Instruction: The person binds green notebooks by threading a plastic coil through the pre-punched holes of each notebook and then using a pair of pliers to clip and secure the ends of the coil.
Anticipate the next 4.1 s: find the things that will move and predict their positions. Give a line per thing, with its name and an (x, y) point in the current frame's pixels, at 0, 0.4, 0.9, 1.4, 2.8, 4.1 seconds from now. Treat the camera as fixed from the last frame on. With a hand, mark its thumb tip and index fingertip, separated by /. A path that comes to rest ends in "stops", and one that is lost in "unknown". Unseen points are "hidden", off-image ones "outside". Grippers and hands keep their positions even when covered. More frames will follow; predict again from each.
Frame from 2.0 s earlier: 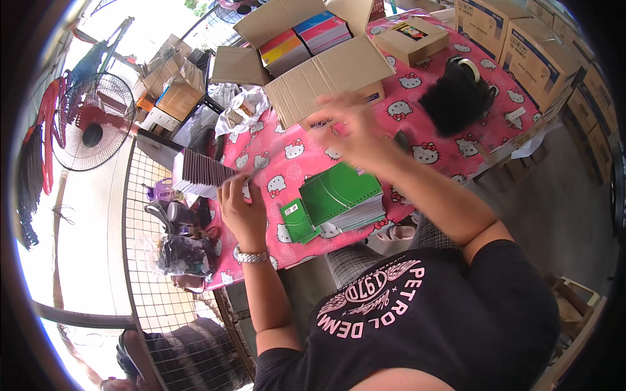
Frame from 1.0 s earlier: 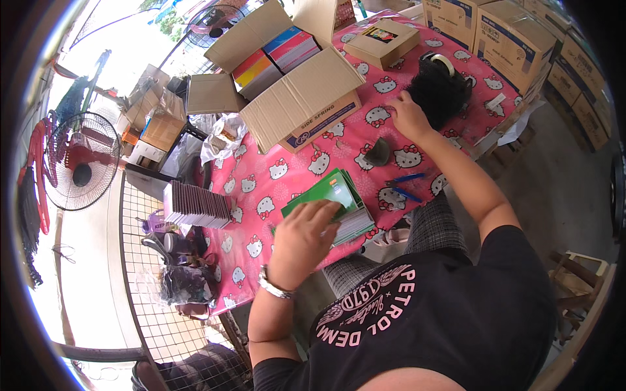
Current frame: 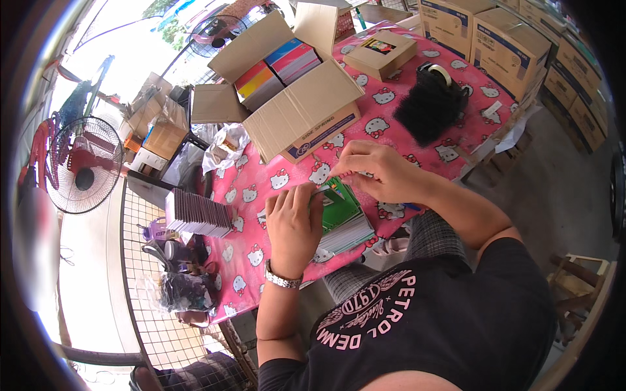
green notebook: (327, 198) (334, 199) (332, 197) (318, 202) (313, 194) (308, 205)
dark green rubber pad: hidden hidden hidden (326, 163) (379, 166) (379, 166)
black plastic coil: (350, 176) (349, 183) (361, 177) (352, 180) (305, 179) (283, 199)
left hand: (319, 197)/(312, 190) (325, 196)/(321, 182) (326, 196)/(318, 186) (321, 201)/(303, 194) (281, 203)/(280, 201) (288, 204)/(285, 200)
right hand: (347, 179)/(332, 174) (341, 181)/(328, 162) (363, 164)/(369, 149) (341, 171)/(320, 165) (359, 139)/(366, 117) (287, 193)/(292, 186)

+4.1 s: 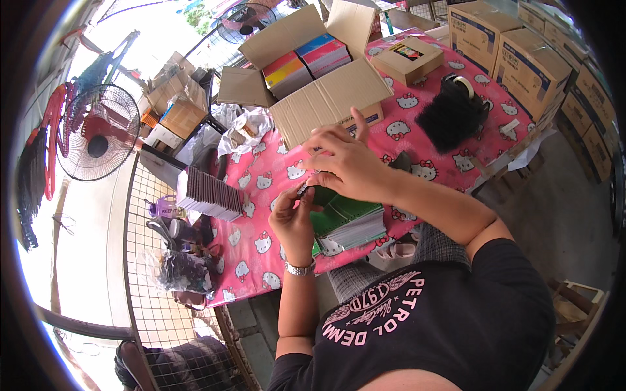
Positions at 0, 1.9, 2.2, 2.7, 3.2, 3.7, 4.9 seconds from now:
green notebook: (327, 196) hidden hidden hidden hidden hidden (313, 244)
green notebook: hidden (348, 192) (349, 189) (350, 191) (361, 190) (339, 193) (337, 198)
dark green rubber pad: (401, 162) (401, 162) (401, 162) (401, 162) (401, 162) (352, 167) (312, 177)
black plastic coil: hidden hidden (377, 170) (369, 173) (379, 176) (367, 177) (332, 187)
left hand: (309, 192)/(307, 188) (331, 195)/(333, 182) (339, 186)/(333, 178) (344, 186)/(339, 175) (353, 188)/(347, 178) (341, 191)/(325, 181) (313, 198)/(301, 187)
right hand: (312, 180)/(317, 174) (414, 124)/(410, 119) (374, 166)/(361, 161) (375, 181)/(361, 162) (378, 157)/(378, 147) (361, 164)/(345, 167) (322, 176)/(311, 171)

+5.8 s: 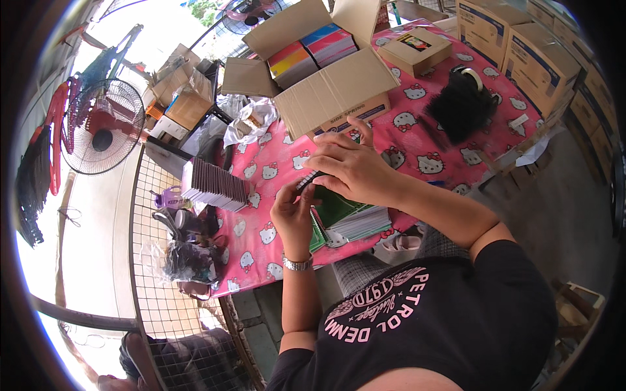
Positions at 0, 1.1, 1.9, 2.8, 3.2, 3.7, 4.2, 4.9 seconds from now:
green notebook: (331, 198) (314, 234) stops
green notebook: hidden (348, 191) (348, 191) (357, 182) (346, 182) (344, 182) (349, 185) (345, 173)
dark green rubber pad: hidden (393, 159) hidden hidden (374, 170) (360, 150) (343, 149) (392, 162)
black plastic coil: (308, 179) (318, 221) hidden hidden hidden hidden hidden hidden
black plastic coil: hidden hidden (391, 163) (369, 169) (385, 170) (378, 167) (347, 171) (335, 159)
left hand: (307, 186)/(306, 182) (287, 204)/(287, 203) (334, 219)/(345, 199) (358, 179)/(350, 163) (348, 182)/(335, 171) (343, 183)/(327, 175) (323, 186)/(313, 178) (310, 178)/(306, 173)
right hand: (319, 185)/(311, 170) (389, 130)/(392, 127) (379, 167)/(364, 156) (367, 168)/(356, 146) (372, 178)/(373, 161) (375, 151)/(350, 150) (356, 162)/(335, 157) (391, 166)/(393, 154)

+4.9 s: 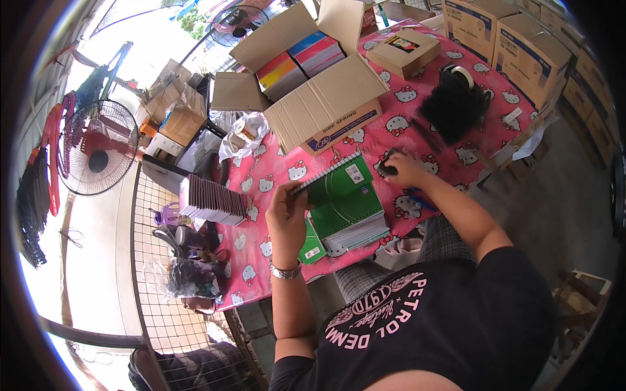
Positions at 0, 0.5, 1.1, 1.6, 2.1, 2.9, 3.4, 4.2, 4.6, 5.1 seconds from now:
green notebook: (335, 189) (323, 187) (286, 213) (304, 229) stops
green notebook: hidden hidden (344, 207) (344, 207) (345, 204) (351, 190) (358, 192) (344, 197) (343, 201) (347, 191)
dark green rubber pad: (387, 166) (390, 164) (390, 164) (390, 164) (390, 164) (390, 164) (390, 164) (351, 157) (333, 163) (371, 150)
black plastic coil: (330, 169) (315, 161) (313, 209) (312, 237) hidden hidden hidden hidden hidden hidden
black plastic coil: hidden hidden hidden hidden (396, 139) (376, 171) (378, 174) (380, 176) (356, 181) (352, 170)
left hand: (305, 191)/(301, 185) (303, 196)/(298, 192) (270, 231)/(270, 232) (290, 245)/(281, 244) (344, 218)/(348, 208) (348, 185)/(343, 173) (355, 185)/(351, 174) (334, 194)/(321, 185) (327, 199)/(313, 189) (317, 192)/(308, 186)
right hand: (387, 171)/(388, 158) (313, 199)/(314, 192) (343, 142)/(344, 133) (429, 134)/(429, 133) (396, 141)/(382, 127) (370, 177)/(355, 163) (373, 148)/(367, 141) (366, 166)/(341, 165) (351, 170)/(326, 169) (364, 168)/(367, 153)

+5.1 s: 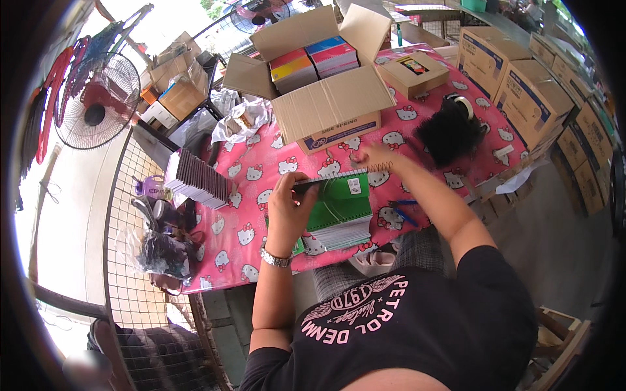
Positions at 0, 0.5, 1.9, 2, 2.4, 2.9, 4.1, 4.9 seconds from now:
green notebook: (336, 194) (328, 195) (273, 239) stops
dark green rubber pad: (360, 161) hidden (370, 178) (370, 178) (370, 178) hidden (372, 181) (351, 172)
black plastic coil: (344, 174) (320, 174) (291, 232) (291, 232) hidden hidden hidden hidden
black plastic coil: hidden hidden hidden hidden hidden (372, 179) (381, 197) (369, 190)
left hand: (307, 190)/(300, 182) (308, 186)/(303, 179) (253, 213)/(257, 212) (267, 218)/(269, 216) (323, 221)/(326, 205) (330, 201)/(332, 189) (342, 203)/(328, 192) (349, 204)/(329, 190)
right hand: (350, 177)/(355, 164) (337, 178)/(331, 148) (376, 148)/(378, 144) (385, 163)/(389, 155) (390, 156)/(384, 150) (370, 184)/(358, 175) (369, 189)/(372, 174) (369, 184)/(349, 172)

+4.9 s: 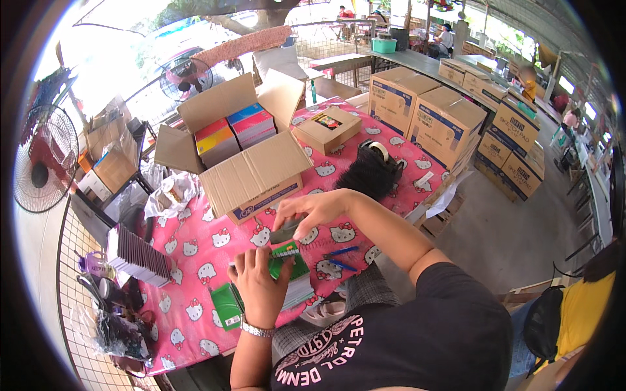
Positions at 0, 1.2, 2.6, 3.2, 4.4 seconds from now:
green notebook: (282, 260) (267, 247) (213, 300) (218, 305) (218, 305)
dark green rubber pad: (285, 233) (311, 236) stops
black plastic coil: (305, 246) (261, 231) (201, 301) (232, 300) (232, 300)
left hand: (289, 263)/(268, 253) (245, 255)/(245, 253) (206, 307)/(204, 307) (233, 294)/(223, 287) (281, 254)/(275, 245)
right hand: (304, 241)/(283, 233) (307, 220)/(313, 202) (323, 197)/(324, 193) (341, 211)/(343, 207) (308, 238)/(296, 232)

